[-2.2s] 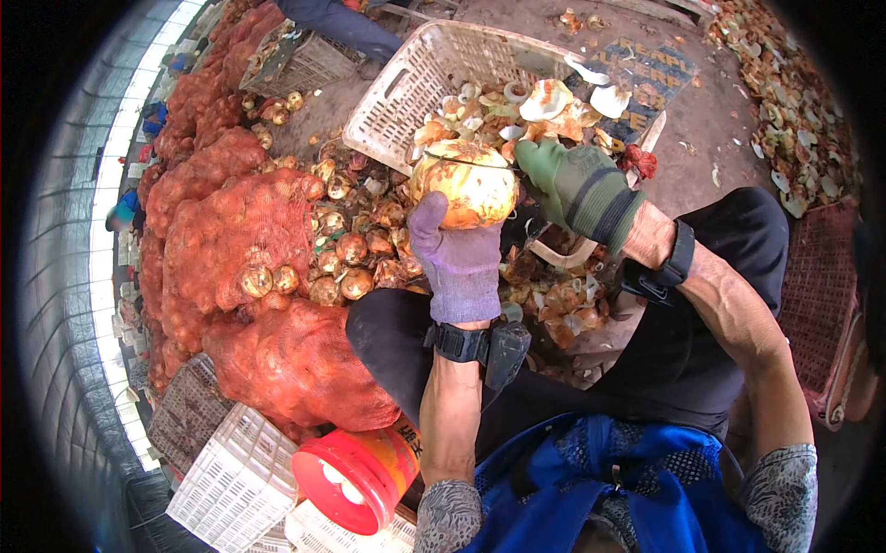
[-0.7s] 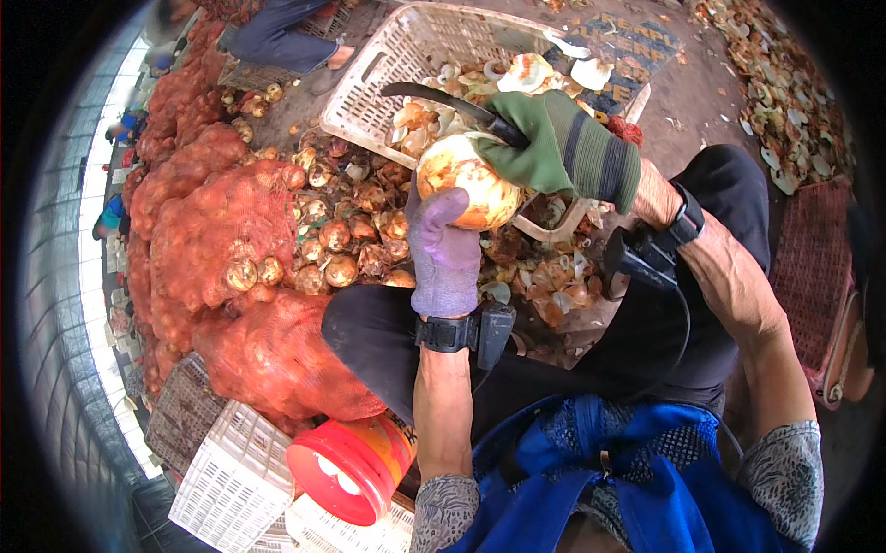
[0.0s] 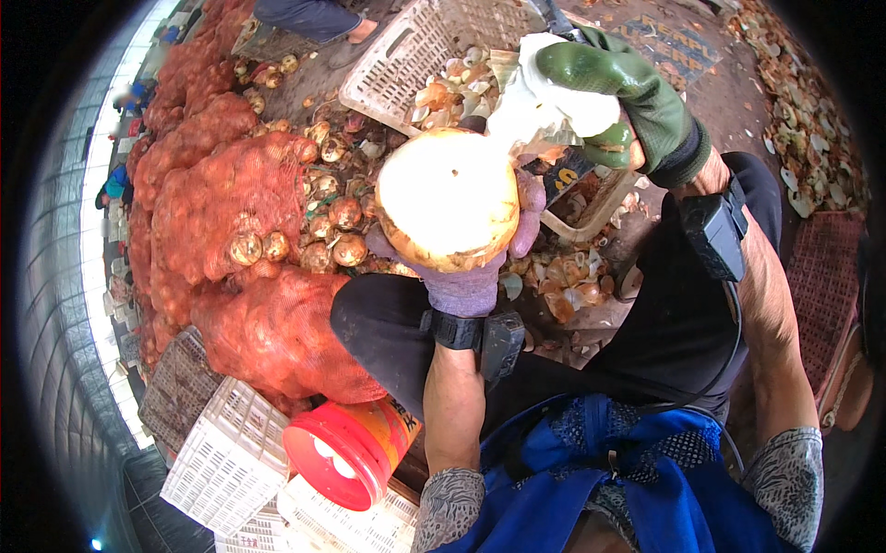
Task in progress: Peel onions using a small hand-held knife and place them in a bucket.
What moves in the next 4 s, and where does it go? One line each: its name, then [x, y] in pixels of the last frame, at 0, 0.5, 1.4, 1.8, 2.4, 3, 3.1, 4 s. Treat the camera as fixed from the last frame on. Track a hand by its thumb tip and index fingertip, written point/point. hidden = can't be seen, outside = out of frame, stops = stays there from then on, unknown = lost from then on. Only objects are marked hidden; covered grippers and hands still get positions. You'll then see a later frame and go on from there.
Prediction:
large onion: [447, 198] [467, 171] [494, 174] [493, 177] [505, 185] [508, 182] [513, 183] [553, 213]
small curved knife: [561, 25] [559, 59] [576, 175] [566, 169] [574, 153] [568, 166] [570, 165] [559, 121]
left hand: [345, 233]/[465, 128] [508, 194]/[434, 125] [536, 206]/[461, 129] [536, 209]/[459, 132] [508, 212]/[478, 136] [550, 215]/[475, 136] [554, 221]/[486, 137] [577, 271]/[518, 141]
right hand: [629, 16]/[547, 13] [549, 93]/[545, 83] [586, 185]/[569, 162] [596, 175]/[581, 151] [583, 175]/[585, 182] [593, 180]/[599, 166] [594, 181]/[602, 166] [542, 137]/[558, 139]

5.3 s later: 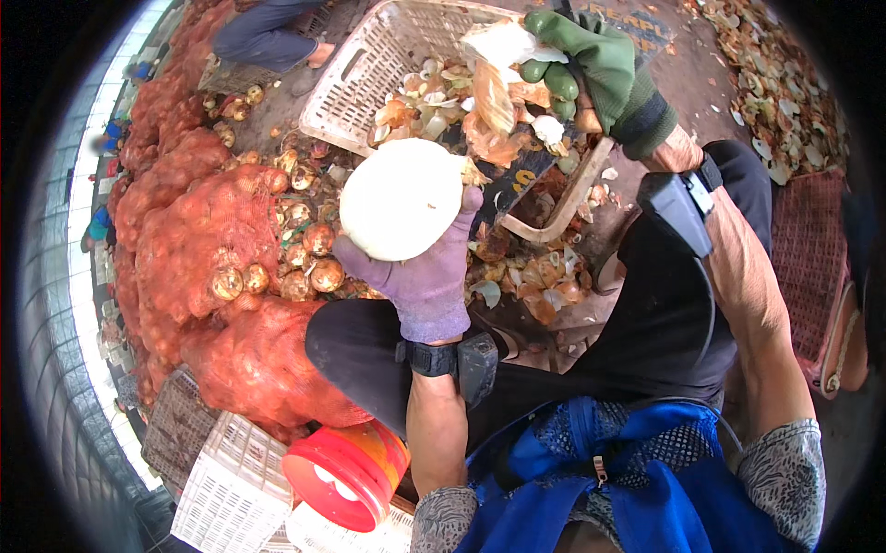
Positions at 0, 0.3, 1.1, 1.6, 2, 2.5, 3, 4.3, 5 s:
large onion: [403, 199] [432, 170] [441, 175] [452, 173] [451, 173] [448, 174] [439, 188] [479, 186] [459, 166]
small curved knife: [570, 28] [490, 123] [498, 189] [501, 196] [499, 189] [496, 179] [489, 145] [529, 140] [499, 144]
left hand: [320, 241]/[364, 154] [353, 200]/[398, 131] [482, 183]/[404, 152] [487, 177]/[413, 153] [481, 181]/[413, 159] [479, 185]/[414, 159] [440, 170]/[419, 154] [480, 195]/[456, 135] [485, 173]/[431, 124]
right hand: [545, 17]/[529, 28] [474, 95]/[476, 141] [523, 201]/[519, 178] [540, 214]/[524, 176] [532, 209]/[526, 184] [504, 194]/[511, 185] [497, 164]/[491, 150] [506, 124]/[510, 157] [500, 157]/[507, 152]

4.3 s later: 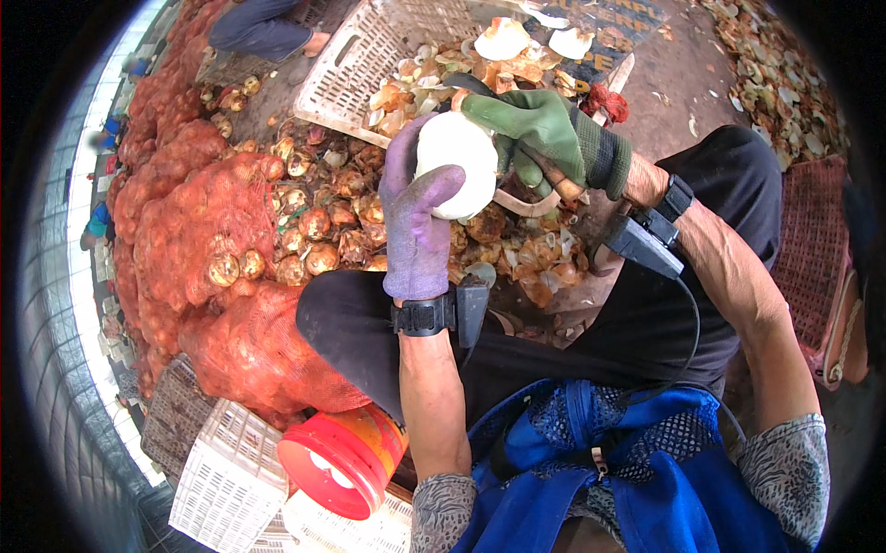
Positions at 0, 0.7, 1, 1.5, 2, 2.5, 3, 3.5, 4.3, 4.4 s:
large onion: [455, 165] [440, 150] [438, 143] [438, 149] [443, 151] [455, 161] [475, 175] [421, 161] [425, 150] [429, 147]
small curved knife: [505, 119] [477, 126] [484, 147] [489, 155] [487, 144] [486, 136] [480, 90] [462, 86] [486, 118] [485, 114]
left hand: [454, 171]/[432, 117] [466, 156]/[411, 110] [471, 148]/[398, 114] [470, 156]/[401, 119] [474, 170]/[415, 122] [492, 185]/[432, 119] [497, 197]/[440, 117] [405, 155]/[386, 113] [428, 154]/[378, 111] [429, 155]/[381, 109]
right hand: [480, 103]/[488, 137] [478, 138]/[486, 134] [515, 177]/[515, 155] [520, 169]/[515, 147] [491, 143]/[496, 144] [475, 153]/[464, 128] [469, 100]/[480, 95] [467, 121]/[464, 104] [501, 138]/[498, 125] [498, 132]/[498, 122]

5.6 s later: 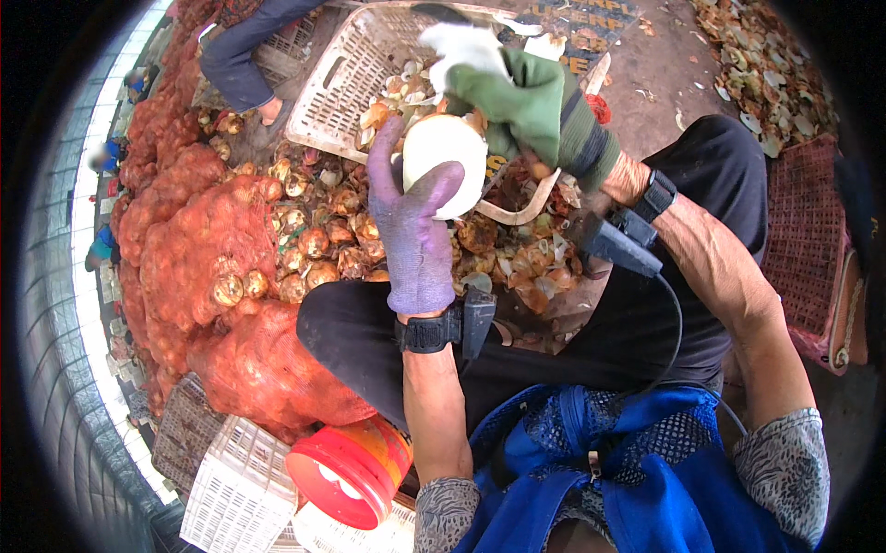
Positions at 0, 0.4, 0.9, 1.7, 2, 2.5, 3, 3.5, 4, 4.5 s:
large onion: [444, 165] [404, 161] [424, 168] [396, 177] [398, 166] [395, 162] [404, 153] [374, 167] [389, 157] [379, 159]
small curved knife: [478, 39] [457, 140] [467, 166] [467, 109] [469, 113] [485, 91] [468, 136] [471, 104] [461, 140] [473, 97]
left hand: [465, 165]/[402, 120] [446, 162]/[366, 140] [452, 173]/[386, 148] [331, 184]/[380, 136] [332, 181]/[381, 127] [344, 173]/[378, 128] [361, 160]/[373, 120] [307, 190]/[351, 123] [342, 165]/[362, 118] [294, 194]/[354, 113]
right hand: [458, 67]/[473, 93] [477, 173]/[469, 148] [494, 189]/[484, 153] [463, 120]/[458, 134] [452, 140]/[457, 147] [466, 113]/[475, 135] [439, 154]/[461, 174] [443, 148]/[462, 150] [441, 172]/[460, 155] [475, 128]/[474, 113]

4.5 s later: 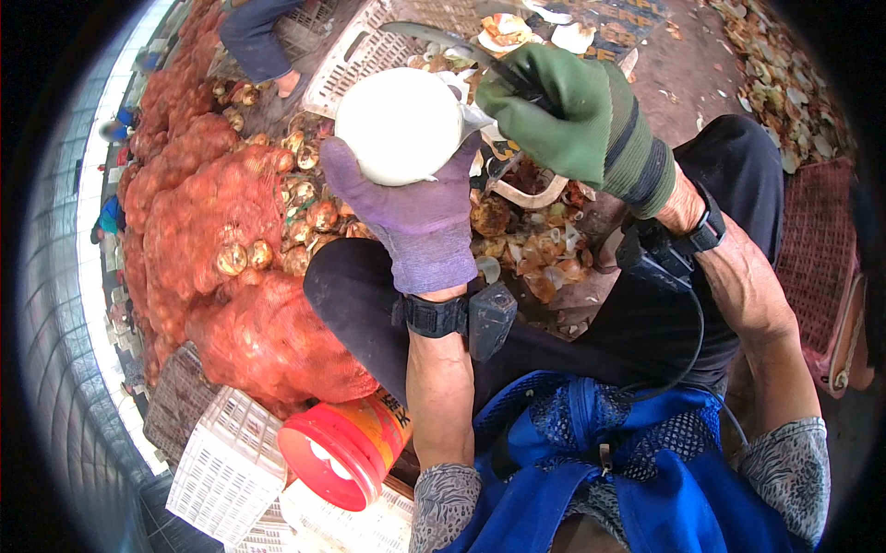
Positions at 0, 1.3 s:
left hand: [308, 154]/[376, 79] [477, 131]/[327, 79]
right hand: [502, 102]/[501, 87] [486, 97]/[469, 80]

